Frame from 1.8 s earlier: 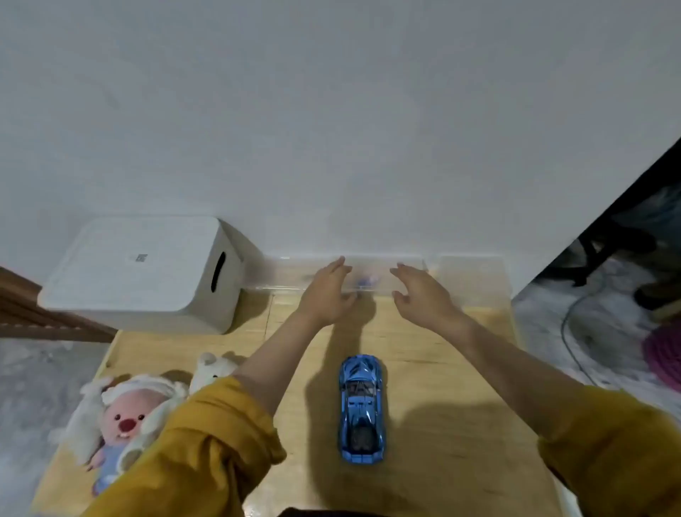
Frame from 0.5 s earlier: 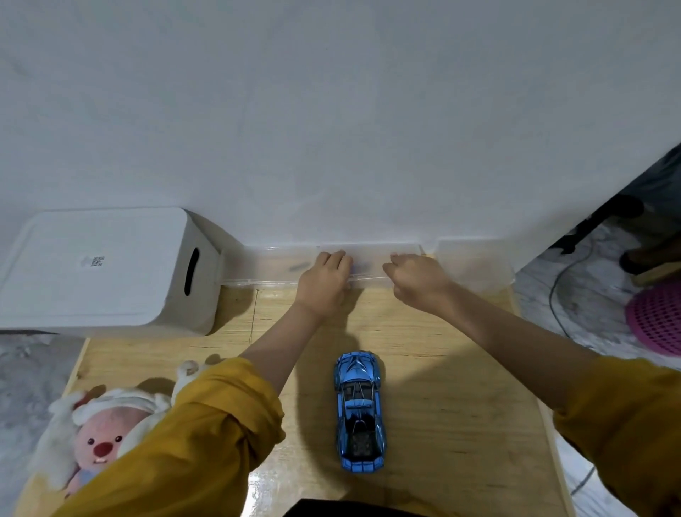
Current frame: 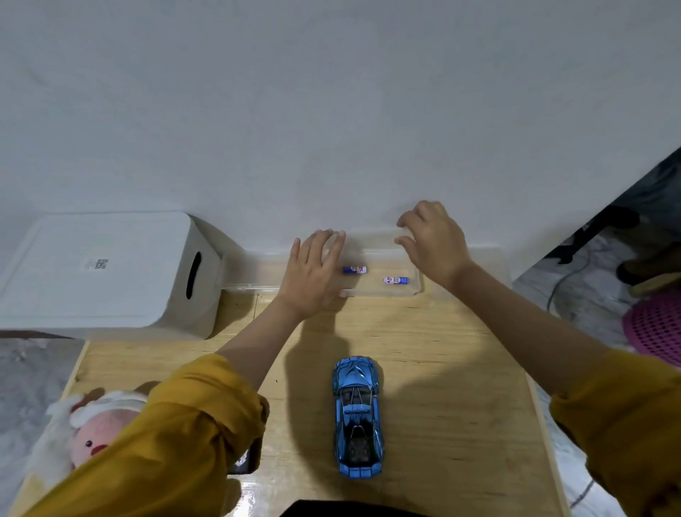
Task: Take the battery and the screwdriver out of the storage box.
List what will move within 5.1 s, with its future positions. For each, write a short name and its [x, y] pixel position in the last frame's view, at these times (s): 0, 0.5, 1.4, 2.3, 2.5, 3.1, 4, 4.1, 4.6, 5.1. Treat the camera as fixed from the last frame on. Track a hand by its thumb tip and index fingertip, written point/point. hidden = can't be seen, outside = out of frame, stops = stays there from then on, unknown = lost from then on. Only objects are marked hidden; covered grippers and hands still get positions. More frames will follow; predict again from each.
bunch of three blue batteries: [370, 277] [356, 273] hidden [358, 284] [368, 278] [404, 330] stops
left hand: [348, 300]/[336, 239] [328, 302]/[327, 238] [328, 302]/[326, 237] [328, 305]/[324, 239] [328, 306]/[325, 238] [326, 304]/[324, 241] [325, 304]/[326, 243] [326, 302]/[327, 242] [318, 296]/[332, 270] [331, 300]/[338, 283]
right hand: [405, 241]/[407, 228] [366, 276]/[376, 276] [338, 293]/[337, 290] [336, 296]/[356, 285] [353, 275]/[371, 279] [367, 332]/[384, 324] [388, 267]/[391, 253] [393, 250]/[392, 233] [395, 275]/[386, 267] [395, 298]/[382, 286]

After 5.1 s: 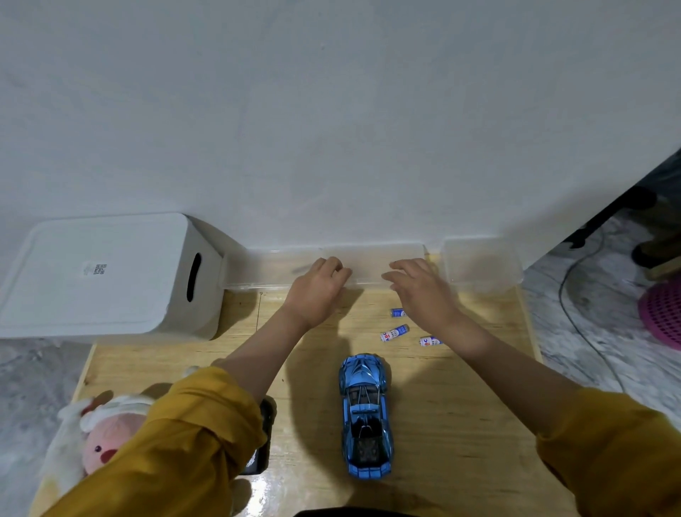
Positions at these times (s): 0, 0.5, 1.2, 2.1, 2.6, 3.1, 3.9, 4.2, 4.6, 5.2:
clear plastic screwdriver box: [268, 269] [268, 269] [234, 271] [232, 269] [234, 267] [235, 270] [252, 261] [252, 261] [263, 263] [272, 274]
small black screwdriver: [301, 269] [301, 269] [301, 269] [301, 269] [301, 269] [301, 269] [304, 272] [301, 271] [307, 265] [337, 303]
left hand: [335, 297]/[341, 279] [329, 301]/[339, 286] [262, 287]/[253, 253] [264, 285]/[251, 249] [262, 290]/[256, 252] [264, 269]/[247, 249] [277, 290]/[238, 232] [277, 284]/[238, 233] [266, 284]/[235, 230] [269, 297]/[246, 250]
right hand: [400, 293]/[387, 281] [419, 302]/[389, 282] [309, 298]/[301, 275] [303, 282]/[300, 278] [292, 275]/[296, 275] [286, 265]/[292, 243] [306, 264]/[294, 260] [306, 263]/[295, 267] [305, 269]/[298, 259] [334, 317]/[332, 308]

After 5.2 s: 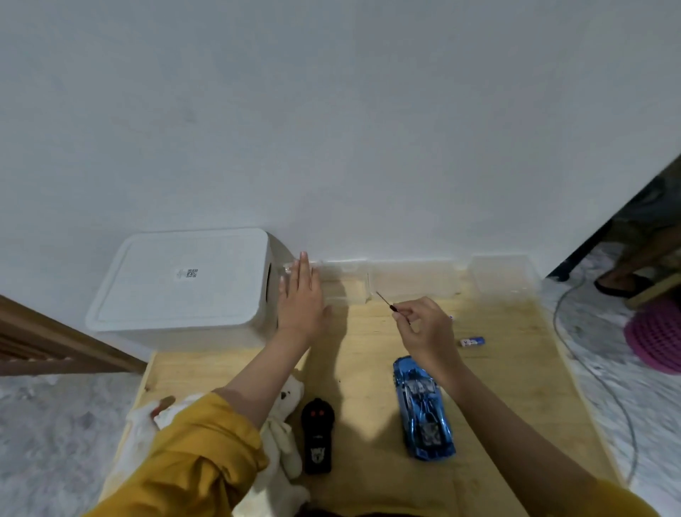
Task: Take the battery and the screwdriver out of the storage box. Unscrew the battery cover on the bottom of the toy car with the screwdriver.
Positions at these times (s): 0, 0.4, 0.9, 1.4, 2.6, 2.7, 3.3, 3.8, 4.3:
small black screwdriver: [392, 307] [437, 336] [470, 377] [476, 371] [496, 343] [499, 336] [557, 291] [611, 277] [611, 277]
blue toy car: [422, 408] [422, 408] [425, 403] [458, 372] [451, 355] [455, 350] [510, 312] [541, 304] [546, 304]
black battery cover: hidden hidden hidden hidden [454, 356] [459, 351] [515, 313] [547, 306] [551, 307]
left hand: [331, 302]/[311, 261] [401, 351]/[376, 312] [453, 414]/[425, 363] [469, 378]/[434, 334] [469, 379]/[436, 329] [473, 375]/[443, 328] [530, 337]/[493, 292] [559, 322]/[529, 286] [562, 324]/[535, 286]
right hand: [398, 314]/[394, 307] [438, 340]/[438, 327] [472, 385]/[468, 376] [471, 375]/[471, 386] [495, 354]/[497, 359] [499, 347]/[502, 353] [554, 293]/[571, 286] [616, 270]/[631, 266] [618, 270]/[625, 267]

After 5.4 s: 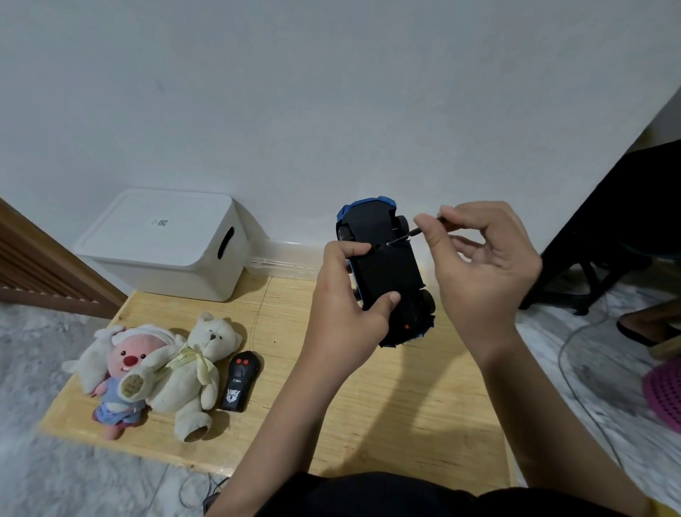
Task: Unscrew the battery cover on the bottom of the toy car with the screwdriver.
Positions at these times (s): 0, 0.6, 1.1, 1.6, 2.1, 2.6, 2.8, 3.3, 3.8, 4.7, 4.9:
small black screwdriver: [415, 231] [411, 226] [409, 227] [399, 230] [352, 235] [302, 255] [286, 267] [273, 271] [274, 261] [319, 273] [366, 325]
blue toy car: [385, 271] [384, 271] [380, 271] [373, 273] [334, 279] [292, 299] [285, 306] [266, 307] [271, 301] [257, 309] [257, 319]
black battery cover: [386, 271] [385, 270] [380, 270] [373, 273] [327, 277] [278, 299] [270, 307] [248, 310] [255, 302] [242, 310] [245, 319]
left hand: [399, 290]/[373, 248] [398, 290]/[370, 249] [393, 289]/[362, 247] [386, 291]/[355, 249] [348, 298]/[319, 254] [307, 315]/[275, 272] [296, 324]/[269, 280] [276, 325]/[249, 283] [282, 318]/[256, 276] [269, 325]/[242, 285] [267, 333]/[244, 297]
right hand: [425, 215]/[445, 210] [425, 213]/[448, 196] [425, 216]/[440, 205] [415, 221]/[430, 210] [370, 230]/[373, 212] [320, 256]/[318, 231] [299, 262]/[302, 243] [286, 272]/[290, 246] [292, 262]/[289, 241] [340, 276]/[351, 276] [374, 337]/[377, 339]

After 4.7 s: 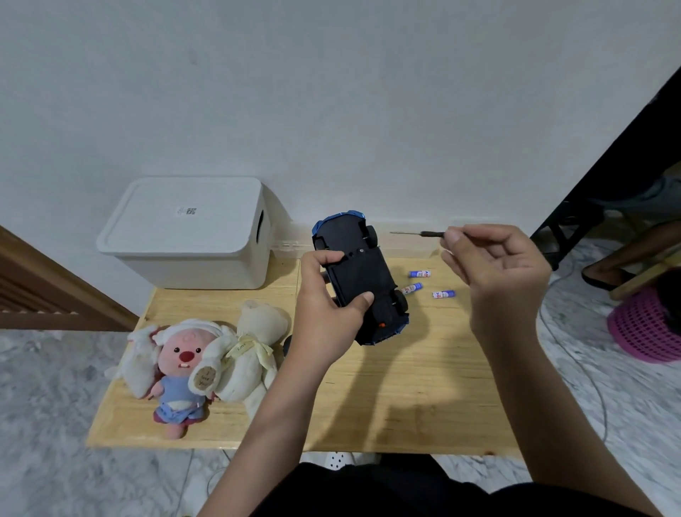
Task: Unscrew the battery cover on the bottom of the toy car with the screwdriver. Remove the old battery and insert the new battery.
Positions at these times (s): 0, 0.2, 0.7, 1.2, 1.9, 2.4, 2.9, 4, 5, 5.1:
small black screwdriver: [429, 233] [445, 286] [452, 341] hidden hidden [459, 325] [459, 325] [459, 325] [459, 325] hidden
blue toy car: [360, 277] [353, 289] [365, 308] [371, 305] [373, 295] [377, 292] [380, 301] [384, 290] [377, 286] [375, 286]
black battery cover: [362, 276] [354, 287] [368, 307] [374, 304] [374, 294] [447, 309] [448, 370] stops
blue and white AA battery: hidden hidden hidden hidden hidden [373, 282] [378, 292] [385, 283] [434, 300] [432, 299]
left hand: [370, 292]/[345, 255] [363, 301]/[337, 269] [374, 319]/[347, 288] [380, 318]/[357, 285] [381, 317]/[364, 270] [393, 328]/[368, 269] [392, 336]/[372, 278] [400, 333]/[380, 266] [394, 325]/[365, 262] [394, 324]/[363, 261]
right hand: [452, 234]/[463, 232] [453, 294]/[460, 296] [457, 348]/[454, 345] [408, 288]/[408, 270] [385, 286]/[390, 276] [462, 304]/[465, 299] [456, 362]/[462, 360] [402, 289]/[397, 280] [429, 281]/[414, 269] [420, 287]/[401, 286]

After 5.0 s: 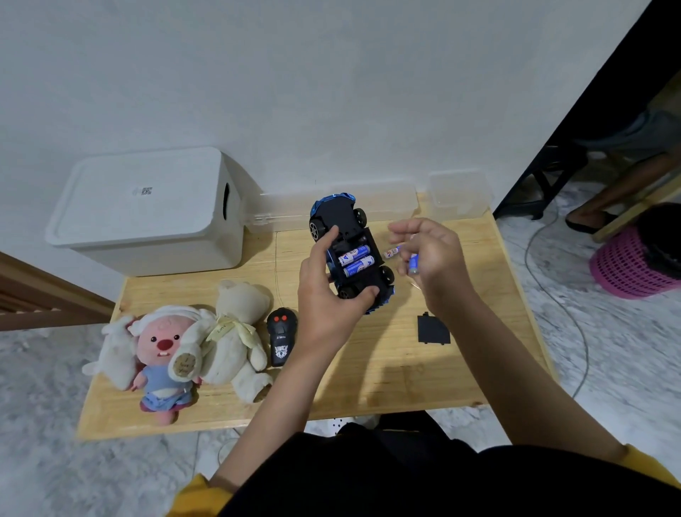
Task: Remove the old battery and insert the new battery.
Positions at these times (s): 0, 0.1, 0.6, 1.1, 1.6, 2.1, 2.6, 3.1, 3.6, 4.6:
blue toy car: [352, 254] [350, 253] [342, 252] [345, 250] [341, 253] [336, 256] [334, 259] [339, 263] [351, 279] [361, 297]
blue and white AA battery: [413, 262] [410, 262] [397, 261] [398, 249] [392, 258] [377, 264] [369, 268] [375, 272] [401, 263] [465, 248]
blue and white AA battery: [359, 265] [358, 265] [354, 265] [364, 252] [393, 261] hidden hidden hidden [397, 261] [475, 225]
blue and white AA battery: [354, 255] [352, 255] [347, 256] [347, 256] [345, 258] [346, 258] [347, 263] [346, 267] [360, 253] hidden
left hand: [373, 293]/[337, 229] [373, 292]/[335, 229] [368, 293]/[328, 232] [371, 293]/[333, 230] [367, 293]/[328, 231] [369, 295]/[328, 234] [364, 301]/[327, 241] [373, 298]/[332, 240] [368, 309]/[340, 252] [411, 256]/[393, 229]
right hand: [406, 243]/[389, 232] [397, 251]/[377, 251] [382, 260]/[368, 258] [370, 243]/[379, 240] [359, 246]/[364, 261] [339, 260]/[351, 254] [343, 267]/[352, 270] [350, 263]/[348, 255] [364, 257]/[365, 254] [451, 219]/[446, 221]

